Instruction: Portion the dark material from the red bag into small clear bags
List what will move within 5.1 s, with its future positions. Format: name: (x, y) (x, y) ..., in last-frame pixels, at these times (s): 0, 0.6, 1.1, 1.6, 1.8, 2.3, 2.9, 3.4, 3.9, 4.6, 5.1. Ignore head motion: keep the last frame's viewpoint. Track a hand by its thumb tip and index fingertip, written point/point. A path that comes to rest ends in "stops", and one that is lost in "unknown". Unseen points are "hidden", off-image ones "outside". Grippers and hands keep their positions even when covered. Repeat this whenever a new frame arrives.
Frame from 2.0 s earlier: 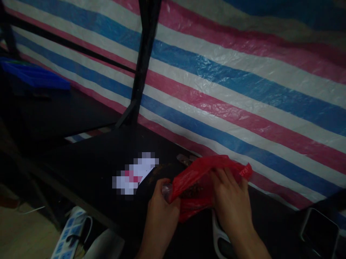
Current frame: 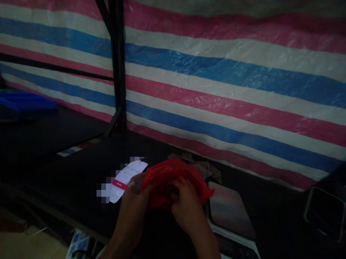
red plastic bag: (172, 180) (174, 183) (169, 191) (171, 185) (171, 185) (171, 185) (171, 185) (175, 177) (179, 176) (179, 178) (175, 175)
small clear bag with dark material: (136, 186) (142, 185) (130, 187) (162, 202) (160, 192) (167, 194) (128, 201) (148, 197) (149, 187) (146, 194) (157, 187)
small clear scoop cup: hidden hidden hidden (181, 193) (179, 192) (175, 191) (172, 191) (173, 184) (175, 184) (175, 186) (174, 183)
left hand: (159, 178)/(152, 172) (159, 185)/(149, 172) (143, 186)/(136, 174) (174, 207)/(169, 189) (166, 194)/(164, 181) (169, 197)/(172, 182) (134, 195)/(138, 187) (162, 191)/(154, 185) (167, 178)/(156, 174) (158, 176)/(153, 172) (163, 186)/(162, 177)
right hand: (176, 200)/(164, 183) (175, 204)/(161, 187) (178, 193)/(172, 183) (183, 196)/(173, 185) (184, 201)/(174, 187) (184, 199)/(163, 187) (182, 198)/(165, 186) (179, 194)/(166, 181) (181, 194)/(169, 179) (176, 194)/(165, 180) (172, 189)/(163, 174)

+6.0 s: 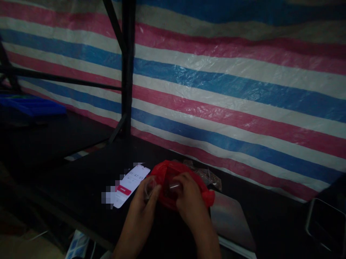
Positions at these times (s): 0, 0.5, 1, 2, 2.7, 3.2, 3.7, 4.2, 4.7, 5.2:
red plastic bag: (176, 181) (175, 180) (178, 182) (185, 184) (188, 184) (187, 185) (184, 184) (186, 188) (182, 188) (179, 184)
small clear bag with dark material: (150, 189) (150, 193) (149, 189) (152, 189) (160, 198) (158, 202) (149, 197) (158, 198) (149, 193) (152, 190)
small clear scoop cup: (175, 186) (171, 187) (173, 188) (183, 194) (189, 195) (188, 195) (187, 194) (184, 199) (182, 198) (184, 194)
left hand: (161, 183)/(158, 177) (166, 187)/(157, 183) (164, 187)/(156, 181) (167, 187)/(161, 181) (170, 196)/(163, 185) (171, 194)/(161, 186) (166, 190)/(156, 183) (173, 194)/(164, 186) (166, 190)/(161, 183) (164, 188)/(156, 179)
right hand: (182, 195)/(168, 183) (176, 194)/(165, 176) (177, 200)/(167, 181) (189, 201)/(179, 181) (196, 206)/(184, 184) (196, 207)/(184, 186) (195, 205)/(181, 185) (193, 210)/(178, 189) (189, 209)/(175, 190) (186, 202)/(178, 184)

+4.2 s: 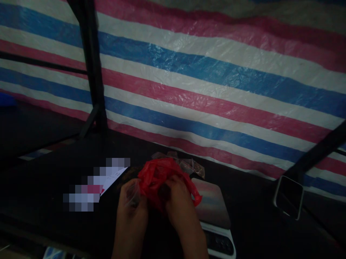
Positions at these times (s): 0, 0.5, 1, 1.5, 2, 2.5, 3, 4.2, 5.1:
red plastic bag: (165, 180) (160, 181) (156, 177) (152, 180) (145, 179) stops
small clear bag with dark material: (132, 194) (121, 191) (124, 187) (125, 191) (136, 191) (144, 193) (128, 188) (186, 197) (216, 207)
small clear scoop cup: (164, 191) (161, 191) (162, 187) (161, 187) (150, 182) (140, 187) (149, 173) hidden hidden
left hand: (149, 188)/(140, 181) (142, 185)/(137, 178) (138, 183)/(130, 175) (131, 188)/(127, 177) (139, 189)/(141, 182) (141, 194)/(144, 182) (133, 185)/(134, 181) (192, 198)/(182, 181) (223, 199)/(220, 201)
right hand: (173, 201)/(158, 182) (168, 201)/(155, 183) (164, 194)/(157, 178) (161, 195)/(156, 180) (153, 193)/(148, 171) (155, 195)/(127, 178) (157, 181)/(142, 167) (205, 187)/(206, 175) (226, 200)/(224, 185)

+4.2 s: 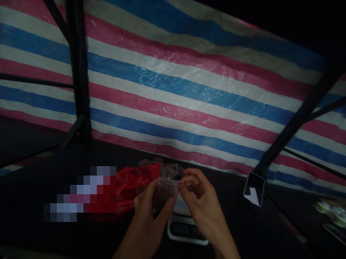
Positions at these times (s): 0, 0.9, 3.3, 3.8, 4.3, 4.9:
red plastic bag: (127, 189) (127, 189) (129, 203) (143, 200) (143, 200) (123, 196)
small clear bag with dark material: (167, 194) (192, 201) (191, 205) (191, 205) (191, 205) hidden
left hand: (170, 195)/(164, 183) (195, 193)/(195, 195) (116, 188)/(128, 182) (171, 138)/(169, 140) (175, 139)/(176, 142) (131, 224)/(152, 190)
right hand: (178, 182)/(181, 174) (197, 192)/(197, 181) (160, 168)/(146, 171) (167, 146)/(160, 139) (173, 151)/(167, 153) (154, 215)/(150, 197)

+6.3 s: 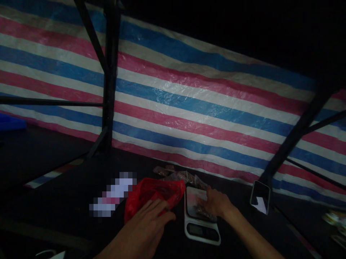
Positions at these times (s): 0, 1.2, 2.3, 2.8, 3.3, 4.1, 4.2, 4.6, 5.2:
red plastic bag: (152, 197) (154, 200) (164, 200) (162, 199) (162, 200) (162, 202) stops
small clear bag with dark material: (203, 208) (209, 183) (209, 183) (208, 184) (213, 182) (213, 182) (213, 182) (212, 186) (200, 181)
left hand: (152, 226)/(175, 220) (145, 206)/(153, 193) (159, 175)/(168, 177) (163, 203)/(167, 194) unknown
right hand: (198, 197)/(204, 190) (160, 198)/(156, 198) (204, 173)/(205, 169) (207, 187)/(209, 183) (203, 177)/(201, 172) (169, 188)/(165, 185) (173, 182)/(168, 180) (206, 176)/(207, 172) (170, 179)/(168, 180)

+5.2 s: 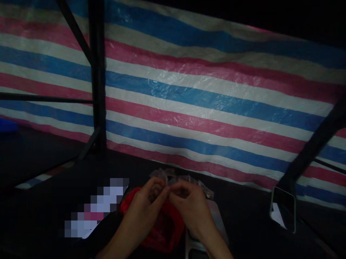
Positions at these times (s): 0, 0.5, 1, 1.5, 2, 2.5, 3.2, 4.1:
empty small clear bag: (161, 178) (156, 183) (153, 188) (164, 192) (163, 196) (178, 186) (231, 213) (231, 213)
left hand: (171, 187)/(169, 191) (152, 181)/(155, 191) (163, 189)/(163, 183) (164, 202)/(168, 186) (164, 208)/(169, 190) (162, 197)/(166, 186) (154, 187)/(157, 185) (167, 186)/(165, 191)
right hand: (164, 191)/(162, 193) (163, 190)/(162, 193) (172, 210)/(164, 205) (166, 197)/(166, 180) (171, 193)/(164, 194) (193, 179)/(192, 179) (196, 181)/(199, 181) (164, 193)/(161, 195)

